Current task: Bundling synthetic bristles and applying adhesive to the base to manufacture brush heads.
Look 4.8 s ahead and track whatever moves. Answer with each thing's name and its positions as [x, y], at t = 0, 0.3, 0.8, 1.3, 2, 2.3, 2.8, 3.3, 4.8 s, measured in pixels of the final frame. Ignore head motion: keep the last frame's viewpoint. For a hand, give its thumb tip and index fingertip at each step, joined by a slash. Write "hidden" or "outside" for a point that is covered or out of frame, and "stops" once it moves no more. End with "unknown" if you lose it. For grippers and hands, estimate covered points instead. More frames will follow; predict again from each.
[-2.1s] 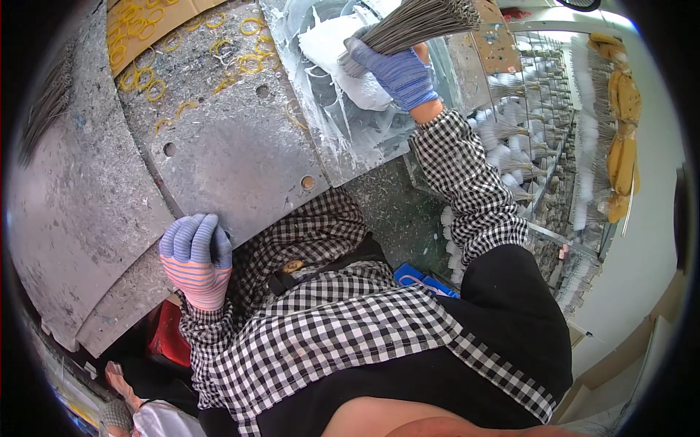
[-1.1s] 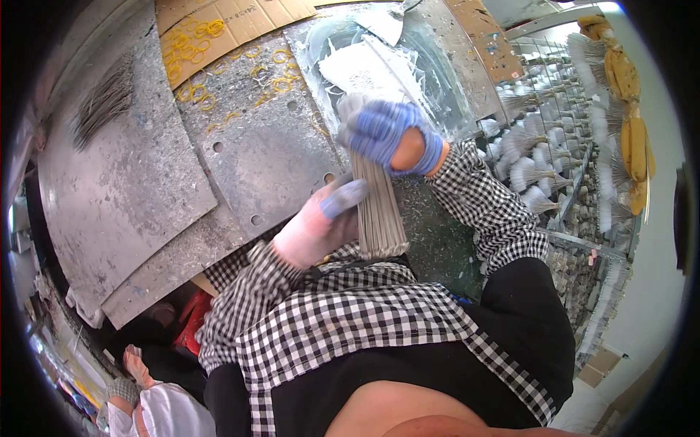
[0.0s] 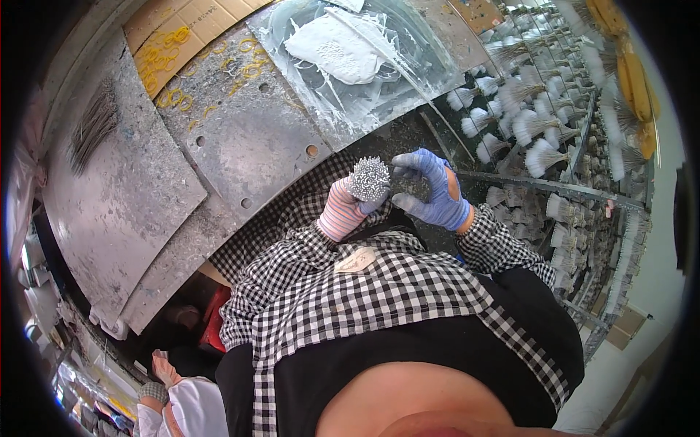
bundle of grey bristles: [370, 180] [368, 175] [246, 169] [196, 203] [114, 152] [123, 152] [182, 137] [221, 78] [46, 135]
yellow rubber band: hidden hidden hidden hidden [177, 111] [189, 91] [249, 72] [309, 61] [309, 61]
left hand: [382, 189]/[382, 183] [389, 190]/[387, 182] [292, 165]/[275, 143] [197, 197]/[191, 170] [133, 134]/[131, 128] [140, 121]/[144, 130] [191, 147]/[171, 128] [223, 97]/[216, 66] unknown
right hand: [397, 200]/[399, 160] [379, 214]/[374, 162] [302, 209]/[289, 186] [191, 193]/[220, 194] [143, 111]/[144, 110] [154, 46]/[148, 76] [142, 155]/[107, 97] [143, 64]/[147, 42] unknown

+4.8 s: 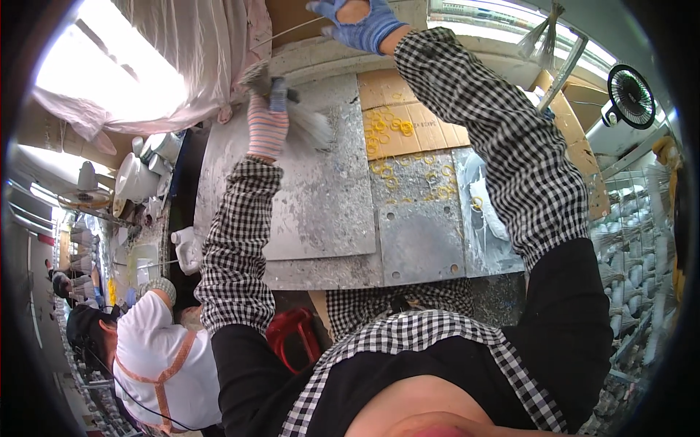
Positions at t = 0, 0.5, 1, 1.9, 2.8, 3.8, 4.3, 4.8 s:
bundle of grey bristles: [284, 104] [240, 90] [227, 101] hidden hidden hidden hidden hidden
yellow rubber band: [477, 203] [477, 203] [477, 203] [477, 203] [479, 204] [484, 177] [458, 138] [459, 136]
left hand: [275, 84]/[285, 83] [236, 75]/[227, 59] [217, 84]/[203, 72] [488, 1]/outside [368, 218]/[368, 203] [375, 236]/[377, 228] [373, 240]/[375, 232] [364, 233]/[362, 219]
right hand: [323, 23]/[318, 1] [321, 39]/[325, 40] [286, 39]/[290, 38] [540, 209]/[544, 199] [483, 208]/[484, 204] [485, 175]/[490, 177] [465, 138]/[467, 137] [441, 133]/[435, 134]

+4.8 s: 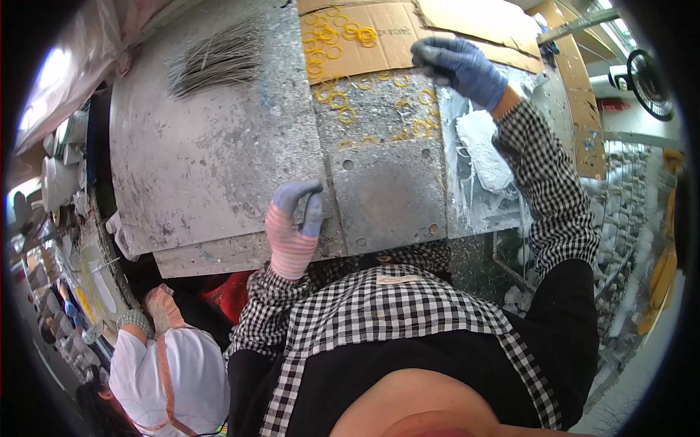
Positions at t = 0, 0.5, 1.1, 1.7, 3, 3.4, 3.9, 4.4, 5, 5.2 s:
bundle of grey bristles: hidden hidden hidden hidden [245, 201] [248, 199] [256, 228] [241, 195] [237, 227] [218, 224]
pile of loose grey bristles: [219, 60] [219, 60] [233, 65] [229, 130] [213, 146] [220, 155] [207, 125] [215, 100] [228, 81] [204, 106]
left hand: [313, 197]/[308, 179] [257, 84]/[243, 61] [227, 88]/[217, 32] [214, 134]/[213, 109] [228, 202]/[230, 191] [228, 207]/[230, 182] [236, 220]/[241, 203] [236, 213]/[223, 187] [224, 237]/[219, 228] [217, 245]/[203, 228]
right hand: [422, 52]/[410, 51] [307, 153]/[293, 141] [226, 34]/[229, 28] [234, 122]/[231, 110] [236, 147]/[231, 140] [202, 136]/[194, 123] [228, 132]/[218, 125] [200, 163]/[184, 161] [214, 118]/[207, 115] [216, 133]/[207, 113]

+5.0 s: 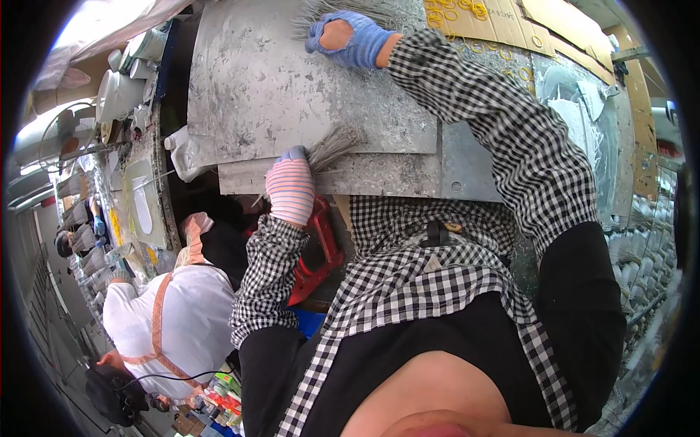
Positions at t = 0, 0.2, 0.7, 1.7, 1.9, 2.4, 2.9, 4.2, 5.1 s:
bundle of grey bristles: [319, 156] [302, 146] [464, 74] [502, 132] [508, 159] [479, 190] [490, 200] [483, 197] [503, 206]
pile of loose grey bristles: [345, 15] [331, 20] [351, 29] stops
left hand: [303, 163]/[299, 153] [294, 168]/[284, 147] [481, 115]/[492, 85] [515, 162]/[514, 116] [521, 174]/[516, 133] [501, 228]/[495, 167] [404, 217]/[403, 189] [488, 234]/[477, 216] [545, 247]/[557, 219]
right hand: [323, 44]/[315, 42] [339, 45]/[331, 27] [457, 85]/[461, 8] [507, 211]/[519, 95] [467, 176]/[478, 133] [476, 224]/[506, 185] [479, 246]/[481, 241] [474, 244]/[467, 236] [504, 230]/[506, 171]

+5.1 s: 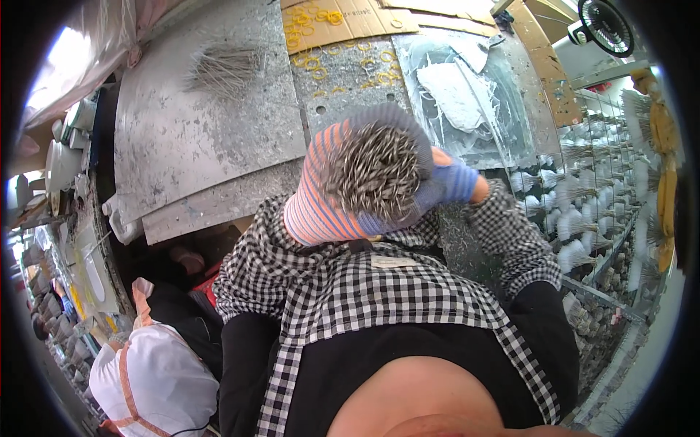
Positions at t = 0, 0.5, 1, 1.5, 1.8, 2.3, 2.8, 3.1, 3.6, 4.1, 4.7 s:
bundle of grey bristles: [375, 173] [376, 152] [377, 134] [378, 117] [373, 105] [385, 102] [395, 101] [400, 101] [409, 100] [401, 119] [343, 102]
left hand: [420, 186]/[414, 149] [398, 128]/[398, 98] [380, 115]/[377, 85] [418, 129]/[396, 87] [415, 128]/[401, 73] [425, 113]/[411, 94] [400, 126]/[423, 103] [410, 114]/[426, 101] [364, 77]/[364, 55] [380, 131]/[381, 92] [384, 94]/[373, 78]
right hand: [400, 202]/[385, 146] [294, 143]/[271, 85] [318, 141]/[267, 36] [342, 132]/[344, 106] [344, 141]/[354, 101] [353, 136]/[354, 110] [359, 139]/[360, 101] [365, 136]/[363, 106] [365, 145]/[366, 133] [365, 143]/[363, 118] [355, 173]/[359, 135]

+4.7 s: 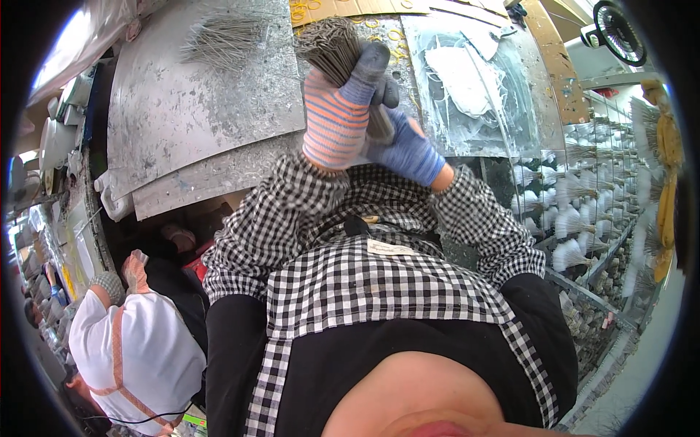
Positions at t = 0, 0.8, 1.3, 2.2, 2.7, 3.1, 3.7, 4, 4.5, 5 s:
bundle of grey bristles: [346, 74] [384, 148] [362, 111] [379, 77] hidden hidden hidden [467, 61] [463, 72] [460, 74]
left hand: [392, 65]/[381, 49] [331, 192]/[327, 168] [432, 134]/[415, 97] [422, 78]/[401, 51] [421, 91]/[427, 69] [419, 83]/[429, 69] [467, 64]/[478, 56] [509, 46]/[503, 37] [502, 56]/[489, 47] [512, 54]/[507, 47]
right hand: [355, 150]/[361, 112] [389, 209]/[386, 208] [396, 200]/[370, 139] [347, 109]/[351, 84] [353, 115]/[356, 74] [354, 114]/[355, 79] [396, 94]/[395, 78] [446, 62]/[451, 63] [447, 68]/[450, 62] [448, 71]/[449, 63]

